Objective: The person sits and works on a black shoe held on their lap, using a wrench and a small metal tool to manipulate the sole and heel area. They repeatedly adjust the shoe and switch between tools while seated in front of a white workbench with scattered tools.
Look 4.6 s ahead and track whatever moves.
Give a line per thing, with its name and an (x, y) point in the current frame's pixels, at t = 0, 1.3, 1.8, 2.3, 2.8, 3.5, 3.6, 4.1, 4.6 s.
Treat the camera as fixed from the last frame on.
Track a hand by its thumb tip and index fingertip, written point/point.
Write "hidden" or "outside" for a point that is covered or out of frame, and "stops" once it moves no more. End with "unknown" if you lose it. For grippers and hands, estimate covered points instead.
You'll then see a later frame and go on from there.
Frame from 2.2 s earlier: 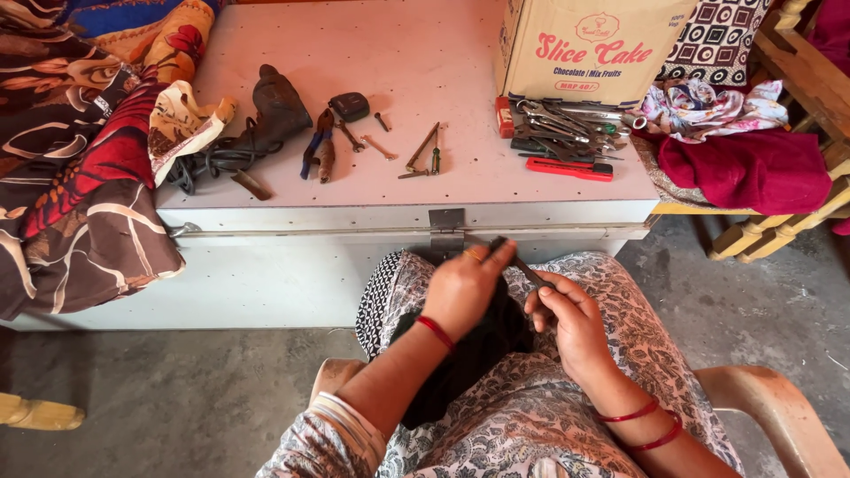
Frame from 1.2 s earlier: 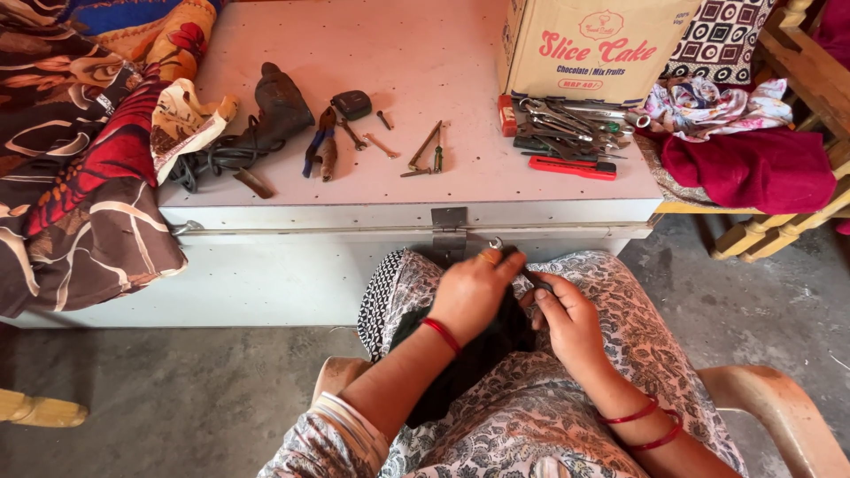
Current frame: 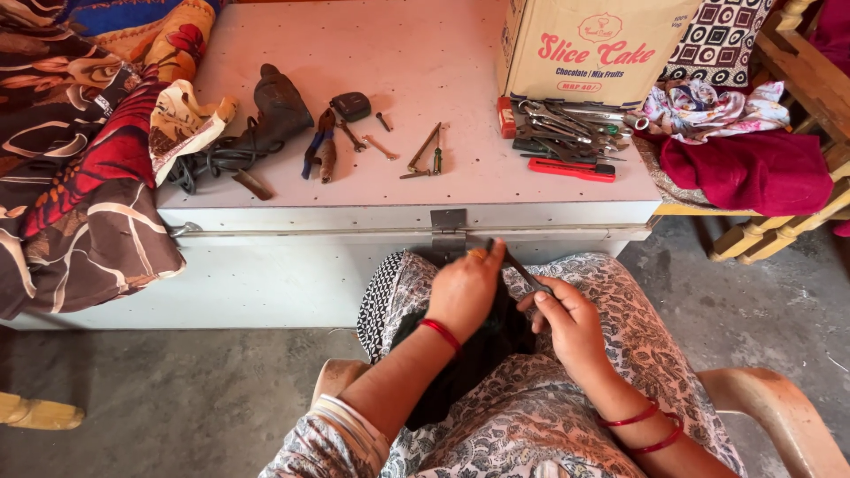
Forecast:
left hand: (480, 272)/(495, 241) (490, 274)/(500, 243) (500, 281)/(505, 252) (508, 290)/(523, 265) (508, 275)/(507, 253) (497, 281)/(512, 261) (481, 268)/(493, 246) (467, 253)/(465, 230) (508, 271)/(511, 276)
right hand: (538, 295)/(526, 279) (539, 296)/(527, 282) (542, 295)/(529, 282) (548, 292)/(535, 279) (539, 297)/(526, 285) (539, 298)/(526, 288) (536, 300)/(523, 289) (547, 295)/(534, 280) (529, 299)/(524, 297)

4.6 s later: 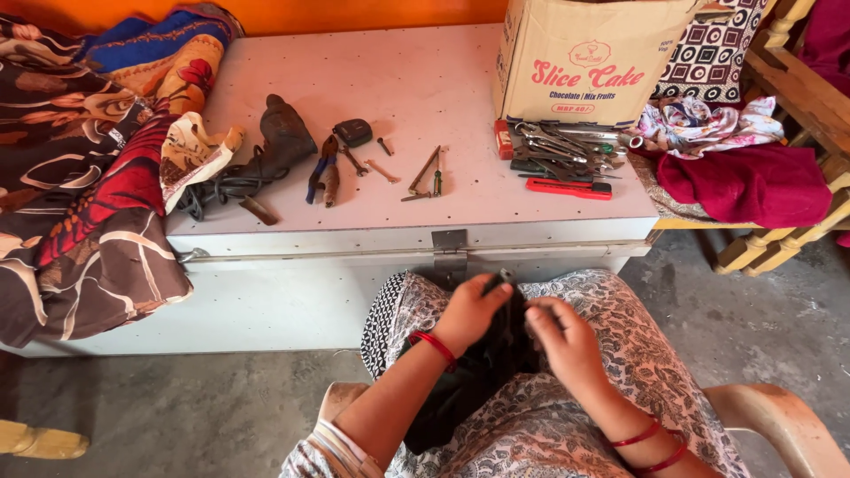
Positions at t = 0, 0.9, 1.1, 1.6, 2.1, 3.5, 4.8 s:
black cloth: (478, 364) (467, 365) (463, 360) (432, 352) (429, 350) (432, 349) (485, 372)
small metal wrench: (521, 295) (526, 313) (501, 312) (523, 285) (518, 286) (521, 282) (525, 305)
left hand: (508, 287)/(512, 292) (505, 299)/(497, 293) (465, 257)/(458, 254) (517, 320)/(543, 292) (517, 316)/(540, 286) (518, 317)/(545, 287) (498, 296)/(517, 276)
right hand: (530, 314)/(525, 312) (553, 312)/(545, 315) (526, 325)/(519, 331) (550, 310)/(536, 307) (549, 311)/(535, 311) (553, 308)/(545, 309) (538, 321)/(531, 319)

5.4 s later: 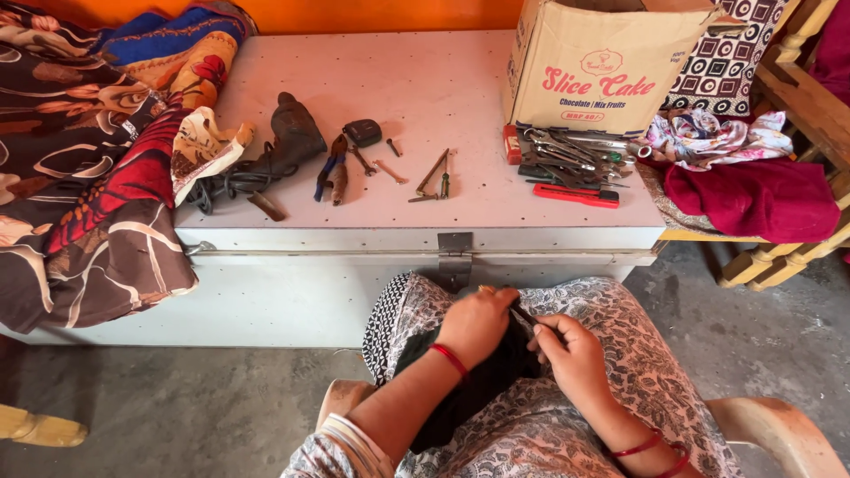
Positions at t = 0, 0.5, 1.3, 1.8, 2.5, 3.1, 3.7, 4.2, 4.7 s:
black cloth: (481, 380) (474, 364) (430, 354) (430, 352) (481, 376) (475, 360) (468, 364) (487, 361) (495, 362)
small metal wrench: (525, 317) (525, 309) (518, 299) (518, 297) (531, 307) (527, 309) (508, 314) (521, 304) (523, 305)
left hand: (500, 308)/(510, 293) (474, 285)/(482, 265) (522, 331)/(540, 303) (521, 327)/(540, 299) (491, 301)/(510, 276) (478, 280)/(479, 257) (460, 252)/(461, 268) (500, 279)/(514, 286) (512, 284)/(523, 297)
right hand: (538, 331)/(531, 326) (546, 325)/(536, 321) (550, 320)/(537, 324) (550, 319)/(539, 321) (553, 320)/(541, 318) (548, 322)/(535, 321) (536, 328)/(524, 326) stops

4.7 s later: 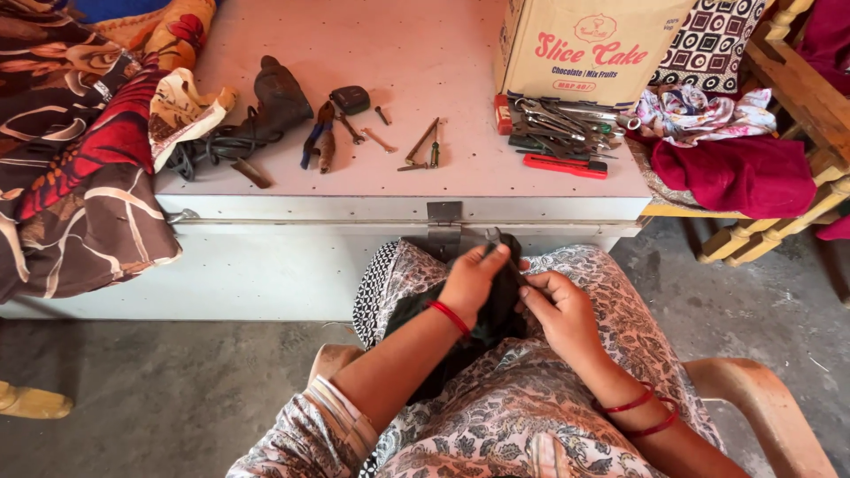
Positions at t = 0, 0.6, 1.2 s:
black cloth: (486, 324) (461, 354) (471, 307)
small metal wrench: (514, 270) (530, 278) (561, 258)
left hand: (503, 249)/(514, 262) (532, 295)/(528, 291) (458, 230)/(498, 223)
right hand: (525, 291)/(522, 290) (542, 272)/(536, 270) (597, 263)/(585, 260)

